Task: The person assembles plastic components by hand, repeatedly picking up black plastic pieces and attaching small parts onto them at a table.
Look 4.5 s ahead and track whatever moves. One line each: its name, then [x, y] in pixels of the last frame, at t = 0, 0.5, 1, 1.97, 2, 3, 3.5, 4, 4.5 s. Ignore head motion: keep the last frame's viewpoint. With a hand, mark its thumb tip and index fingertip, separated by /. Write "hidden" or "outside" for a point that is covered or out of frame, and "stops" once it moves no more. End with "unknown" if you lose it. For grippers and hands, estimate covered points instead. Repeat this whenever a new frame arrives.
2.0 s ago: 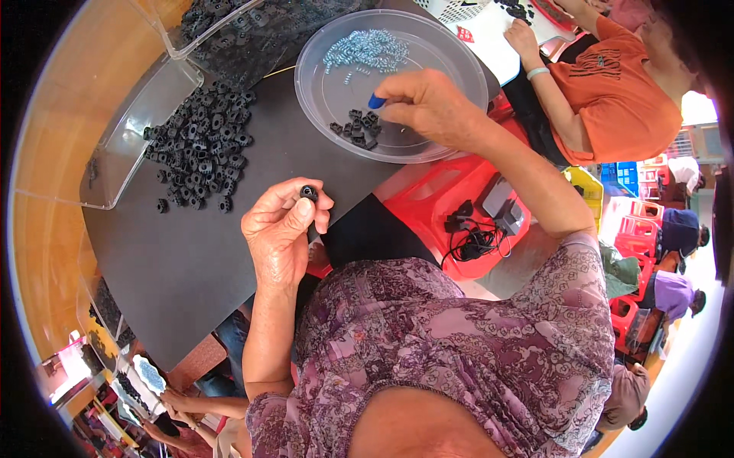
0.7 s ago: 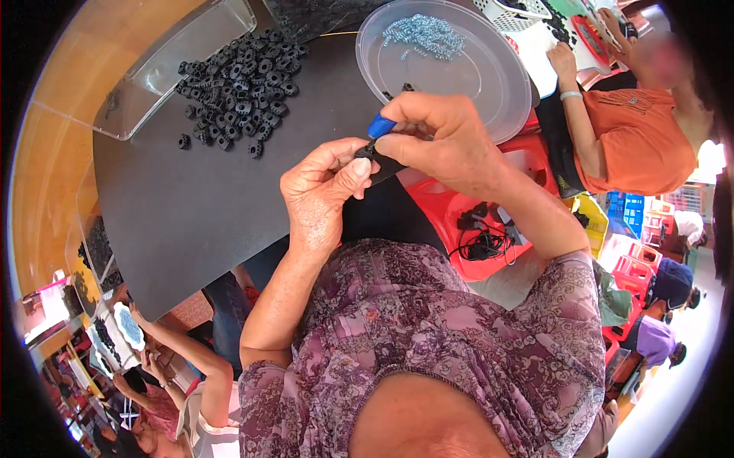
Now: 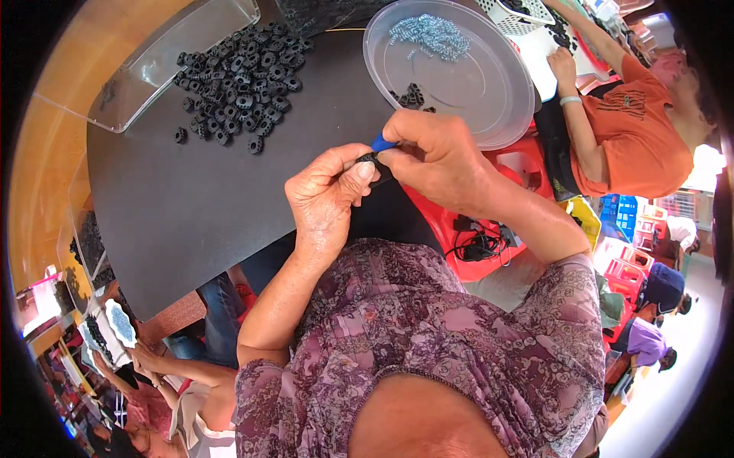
left hand: [371, 164]/[369, 151] [359, 165]/[355, 150] [362, 160]/[359, 143] [373, 154]/[372, 144] [364, 150]/[363, 142] [291, 142]/[294, 136] [301, 145]/[301, 133] [300, 132]/[299, 129] outside
right hand: [388, 154]/[400, 146] [378, 164]/[380, 155] [383, 150]/[387, 141] [421, 161]/[430, 152] [426, 160]/[438, 154] [434, 146]/[443, 135] [439, 125]/[441, 116] [472, 128]/[470, 119] [454, 104]/[450, 92]

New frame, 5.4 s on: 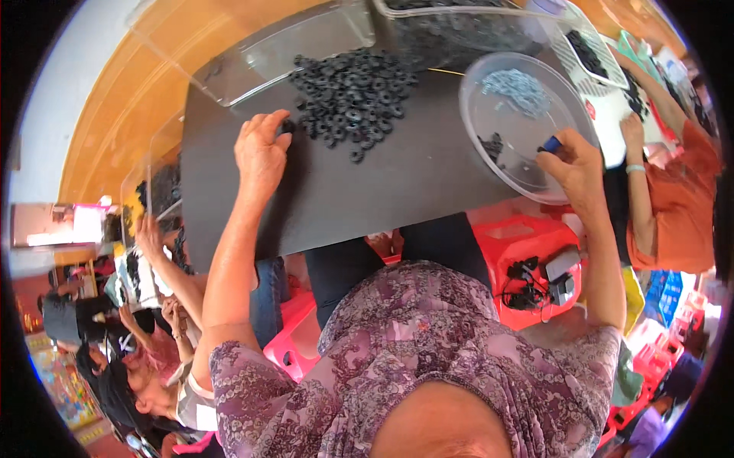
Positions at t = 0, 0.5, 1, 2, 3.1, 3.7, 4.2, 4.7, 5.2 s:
black oval plastic housing: [287, 126] [371, 141] [501, 180] [300, 132] [300, 140] [298, 133] [297, 128] [295, 142] [407, 176]
small black plastic insert: [540, 150] [533, 151] [534, 158] [534, 173] [537, 165] [523, 150] [512, 140] stops
left hand: [284, 138]/[285, 116] [359, 135]/[371, 111] [500, 185]/[496, 171] [297, 141]/[290, 127] [305, 145]/[299, 122] [275, 149]/[270, 135] [294, 136]/[294, 118] [295, 144]/[296, 134] [411, 186]/[410, 164]
right hand: [544, 156]/[551, 154] [537, 159]/[535, 148] [506, 190]/[505, 175] [541, 180]/[541, 168] [540, 174]/[540, 163] [512, 114]/[520, 111] [520, 127]/[528, 127] [500, 168]/[506, 168] [457, 196]/[463, 199]

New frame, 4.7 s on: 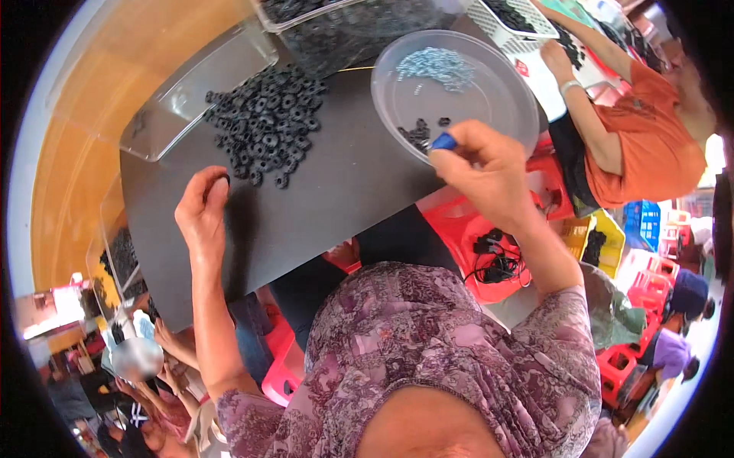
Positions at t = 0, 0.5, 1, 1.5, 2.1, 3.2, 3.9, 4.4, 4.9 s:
black oval plastic housing: [225, 180] [336, 194] [349, 196] [361, 193] [373, 202] [188, 126] [218, 106] [215, 78] [218, 81]
pile of black plastic housings: [266, 121] [266, 121] [266, 121] [266, 121] [266, 121] [266, 121] [266, 141] stops
left hand: [225, 182]/[224, 171] [343, 203]/[337, 180] [344, 188]/[343, 176] [352, 183]/[357, 174] [374, 205]/[373, 189] [187, 133]/[189, 123] [215, 107]/[218, 99] [211, 80]/[214, 73] [214, 81]/[218, 76]
right hand: [437, 160]/[443, 158] [394, 202]/[402, 202] [387, 212]/[392, 208] [383, 207]/[388, 210] [385, 203]/[395, 205] [259, 188]/[269, 179] [249, 137]/[267, 106] [286, 121]/[311, 96] [250, 103]/[271, 82]

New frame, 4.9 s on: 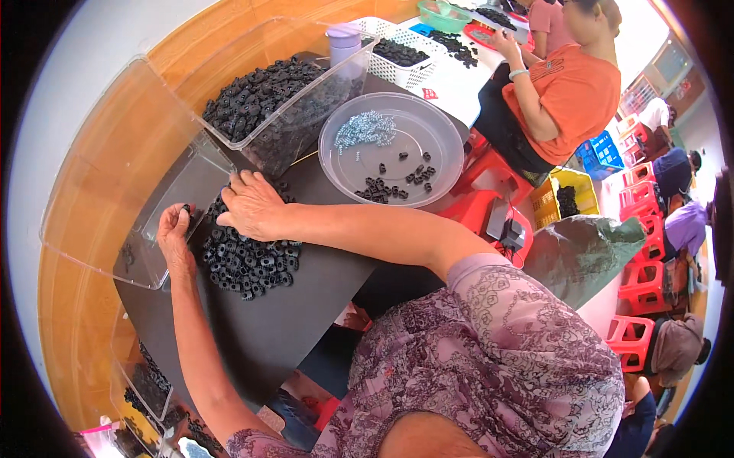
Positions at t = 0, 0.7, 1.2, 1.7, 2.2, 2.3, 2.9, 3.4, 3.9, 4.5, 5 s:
black oval plastic housing: [187, 210] [195, 231] [185, 255] [252, 284] [348, 250] [351, 241] [351, 247] [353, 249] [352, 247] [365, 247] [369, 252]
left hand: [184, 210]/[186, 205] [195, 232]/[196, 225] [180, 258]/[181, 248] [245, 287]/[250, 274] [343, 255]/[347, 242] [347, 245]/[350, 234] [345, 252]/[349, 240] [347, 254]/[352, 242] [345, 252]/[350, 240] [367, 251]/[361, 237] [369, 257]/[364, 244]
right hand: [223, 220]/[233, 197] [225, 223]/[238, 206] [243, 234]/[257, 210] [278, 255]/[284, 237] [421, 150]/[416, 142] [414, 146]/[409, 139] [379, 139]/[375, 130] [378, 169]/[376, 162] [387, 159]/[386, 155] [383, 234]/[378, 231] [381, 241]/[380, 236]

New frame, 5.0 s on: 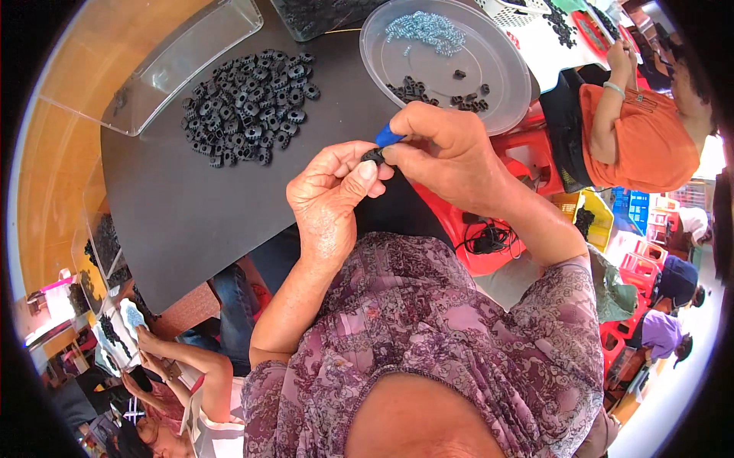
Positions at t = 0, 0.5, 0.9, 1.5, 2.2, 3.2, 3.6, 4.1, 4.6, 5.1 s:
black oval plastic housing: [373, 157] [368, 167] [360, 165] [364, 174] [338, 162] hidden hidden hidden hidden hidden
small black plastic insert: [381, 150] [375, 156] [370, 160] [373, 169] [346, 157] hidden hidden hidden hidden hidden
left hand: [371, 162]/[371, 145] [372, 167]/[370, 152] [362, 166]/[363, 152] [366, 175]/[364, 160] [337, 159]/[340, 152] [338, 175]/[338, 141] [334, 130]/[331, 118] unknown
right hand: [393, 150]/[394, 144] [391, 164]/[397, 158] [387, 159]/[384, 155] [384, 172]/[388, 163] [358, 156]/[355, 148] [474, 159]/[471, 117] [433, 192]/[435, 178] [453, 172]/[450, 166] [435, 177]/[427, 164] [427, 179]/[428, 171]

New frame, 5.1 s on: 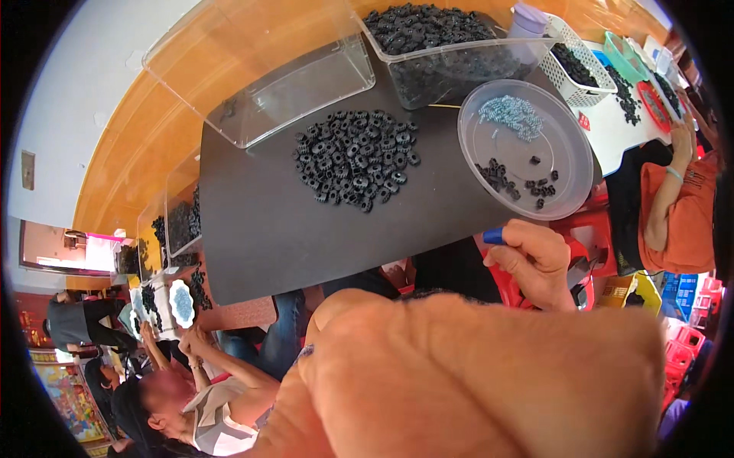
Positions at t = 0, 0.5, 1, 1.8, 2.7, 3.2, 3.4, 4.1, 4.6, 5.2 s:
black oval plastic housing: hidden hidden hidden hidden [345, 206] [393, 206] [408, 207] [441, 220] [443, 238] [448, 229]
left hand: [398, 325]/[464, 258] [396, 415]/[463, 335] [332, 419]/[429, 364] [331, 215]/[331, 207] [344, 209]/[342, 202] [395, 212]/[389, 194] [413, 214]/[407, 196] [447, 229]/[443, 214] [454, 245]/[447, 230] [453, 235]/[451, 220]
right hand: [495, 251]/[497, 245] [498, 244]/[498, 234] [524, 228]/[520, 212] [505, 133]/[500, 123] [494, 131]/[495, 122] [495, 132]/[495, 126] [504, 135]/[502, 128] [462, 215]/[462, 206] [454, 230]/[461, 225] [530, 153]/[530, 145]

